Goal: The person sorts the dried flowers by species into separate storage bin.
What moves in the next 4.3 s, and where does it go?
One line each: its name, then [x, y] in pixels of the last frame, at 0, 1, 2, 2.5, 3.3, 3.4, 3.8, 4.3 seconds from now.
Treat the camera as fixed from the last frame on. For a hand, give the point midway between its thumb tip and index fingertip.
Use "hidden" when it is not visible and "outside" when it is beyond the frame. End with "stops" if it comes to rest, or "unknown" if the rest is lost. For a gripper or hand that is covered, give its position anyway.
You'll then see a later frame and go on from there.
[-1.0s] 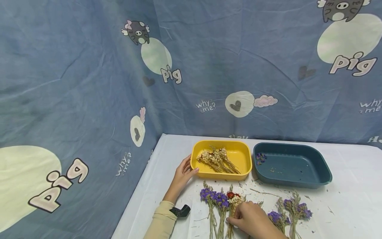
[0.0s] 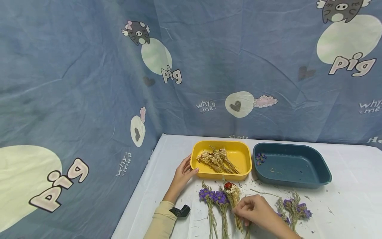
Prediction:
white and red dried flower bunch: [235, 204] [239, 178] [231, 159] [225, 163] stops
right hand: [228, 210] [232, 184] [230, 163] [225, 166] [226, 170] [225, 171] [225, 161] [264, 148]

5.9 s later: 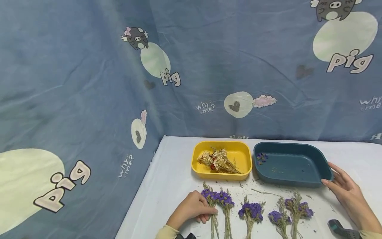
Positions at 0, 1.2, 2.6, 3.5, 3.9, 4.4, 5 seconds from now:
purple dried flower bunch: [212, 206] [217, 203] [236, 196] [253, 172] [263, 167] [273, 161] [278, 165]
left hand: [208, 212] [211, 209] [231, 203] [245, 175] [254, 169] [266, 163] [269, 164]

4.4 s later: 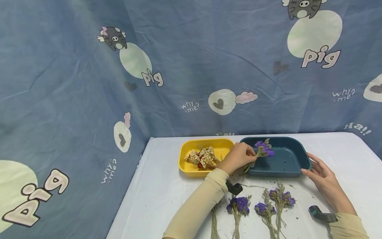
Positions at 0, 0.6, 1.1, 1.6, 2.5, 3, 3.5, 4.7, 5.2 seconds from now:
purple dried flower bunch: [258, 155] [262, 158] [265, 160] stops
purple dried flower bunch: [214, 215] [214, 215] [214, 215] [214, 215] [214, 215] [214, 215] [217, 209] [217, 202] [218, 195]
left hand: [250, 157] [254, 159] [255, 159] [251, 153] [219, 159] [212, 185] [207, 213] [206, 209] [207, 200]

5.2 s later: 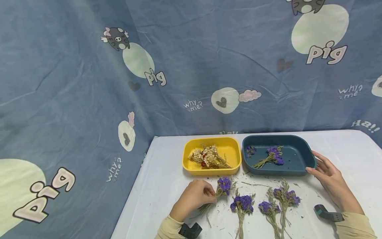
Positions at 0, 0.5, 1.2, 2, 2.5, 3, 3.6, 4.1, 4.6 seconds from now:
purple dried flower bunch: [219, 193] [220, 186] [227, 175] [242, 159] [249, 153] [257, 149] [268, 148] [270, 155] [269, 155]
left hand: [211, 199] [213, 191] [221, 180] [234, 163] [241, 156] [249, 152] [260, 151] [261, 159] [262, 158]

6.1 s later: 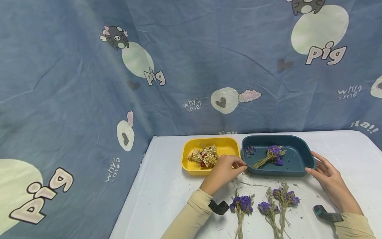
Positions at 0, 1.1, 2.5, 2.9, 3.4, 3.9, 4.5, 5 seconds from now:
purple dried flower bunch: [241, 212] [241, 212] [241, 210] [240, 204] [242, 190] [243, 174] [249, 157] [261, 144]
left hand: [241, 166] [233, 213] [232, 214] [231, 208] [233, 193] [235, 177] [241, 159] [253, 147]

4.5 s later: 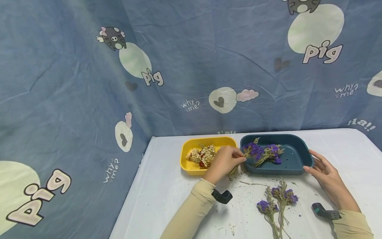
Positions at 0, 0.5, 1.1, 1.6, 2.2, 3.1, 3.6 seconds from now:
purple dried flower bunch: [248, 156] [259, 143] [266, 146] [263, 147] [269, 152] stops
left hand: [239, 158] [251, 146] [258, 148] [255, 151] [259, 154] [260, 153] [256, 154]

